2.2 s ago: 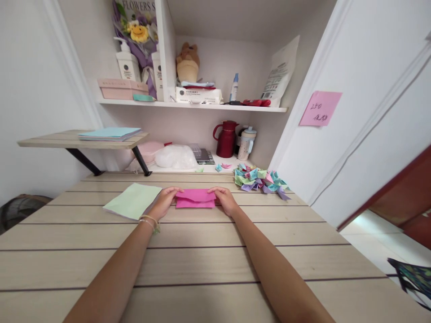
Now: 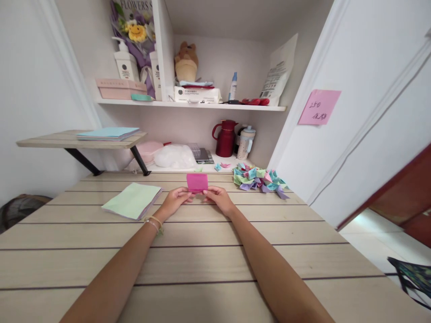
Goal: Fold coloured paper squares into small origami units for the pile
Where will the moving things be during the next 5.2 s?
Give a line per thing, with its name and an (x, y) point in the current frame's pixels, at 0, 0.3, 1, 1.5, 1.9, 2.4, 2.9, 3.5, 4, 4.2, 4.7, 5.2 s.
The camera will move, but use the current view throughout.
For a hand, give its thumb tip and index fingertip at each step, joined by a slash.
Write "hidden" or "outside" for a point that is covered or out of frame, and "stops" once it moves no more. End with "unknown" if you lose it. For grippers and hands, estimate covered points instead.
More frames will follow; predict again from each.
bright pink origami paper: (197, 184) (190, 201) (192, 199) (194, 196) (195, 195) (198, 203) (197, 199) stops
left hand: (192, 195)/(193, 193) (188, 193)/(189, 189) (194, 203)/(196, 190) (193, 200)/(193, 186) (193, 199)/(191, 185) (196, 206)/(194, 187) (195, 201)/(195, 190) (193, 197)/(197, 190) (191, 196)/(192, 190) (191, 196)/(192, 191) (189, 190)/(187, 188) (191, 192)/(192, 193)
right hand: (205, 194)/(202, 191) (202, 206)/(196, 195) (199, 206)/(196, 200) (201, 197)/(200, 191) (202, 196)/(199, 192) (198, 199)/(196, 193) (200, 198)/(196, 193) (202, 196)/(198, 194) (200, 196)/(199, 191) (201, 194)/(200, 192) (201, 192)/(202, 188) (200, 196)/(199, 188)

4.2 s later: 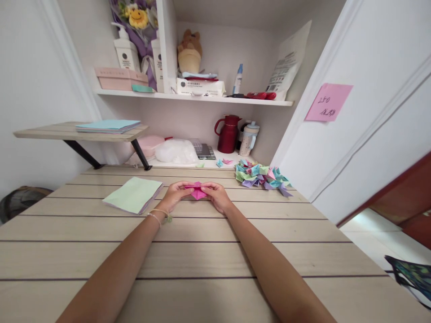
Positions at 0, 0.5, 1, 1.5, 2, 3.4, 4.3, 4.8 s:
right hand: (203, 189)/(202, 187) (203, 188)/(203, 183) (202, 192)/(201, 183) (203, 187)/(206, 177) (203, 188)/(203, 185) (201, 188)/(198, 186) (201, 189)/(200, 182) (202, 190)/(200, 183)

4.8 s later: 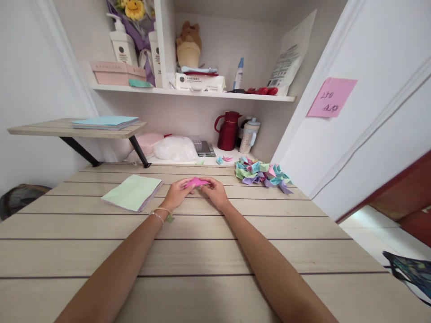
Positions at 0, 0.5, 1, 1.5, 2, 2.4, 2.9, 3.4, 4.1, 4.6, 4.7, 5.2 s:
bright pink origami paper: (196, 182) (201, 182) (203, 181) (197, 183) (203, 183) (198, 187) (203, 187) (197, 186) (194, 187) (200, 184) stops
left hand: (195, 187)/(195, 179) (197, 187)/(198, 180) (199, 190)/(199, 180) (197, 191)/(199, 185) (199, 195)/(201, 181) (197, 186)/(198, 181) (200, 193)/(202, 187) (194, 186)/(195, 181) (194, 185)/(196, 180) (196, 184)/(196, 182) (197, 185)/(197, 180) (198, 191)/(197, 184)
right hand: (202, 187)/(200, 180) (205, 187)/(205, 177) (204, 186)/(213, 172) (200, 186)/(196, 181) (202, 184)/(199, 190) (203, 185)/(197, 180) (205, 188)/(199, 184) (201, 187)/(195, 181) (199, 185)/(194, 179) (205, 182)/(200, 180) stops

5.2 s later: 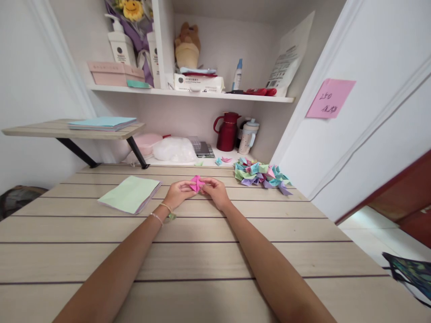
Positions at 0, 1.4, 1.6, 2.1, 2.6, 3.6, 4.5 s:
left hand: (197, 193)/(195, 185) (194, 188)/(193, 185) (194, 187)/(193, 186) (195, 187)/(195, 188) (190, 182)/(187, 177) (195, 187)/(192, 183) (195, 187)/(196, 186)

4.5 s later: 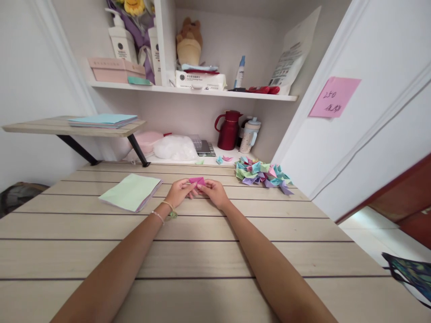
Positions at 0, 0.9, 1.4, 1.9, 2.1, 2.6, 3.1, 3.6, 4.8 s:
bright pink origami paper: (197, 182) (196, 179) (196, 181) (195, 182) (196, 181) (195, 184) (191, 183) (195, 188) (201, 205)

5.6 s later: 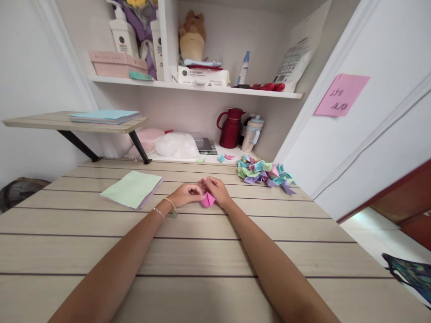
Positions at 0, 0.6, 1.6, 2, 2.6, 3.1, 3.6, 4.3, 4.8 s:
bright pink origami paper: (207, 200) (196, 183) (198, 181) (198, 182) (195, 186) (195, 185) (195, 185) (198, 182) (200, 181)
left hand: (203, 197)/(202, 199) (192, 182)/(192, 183) (200, 187)/(196, 182) (200, 185)/(198, 184) (199, 190)/(201, 187) (198, 189)/(200, 188) (196, 184)/(195, 181) (200, 188)/(198, 186) (200, 188)/(199, 183)

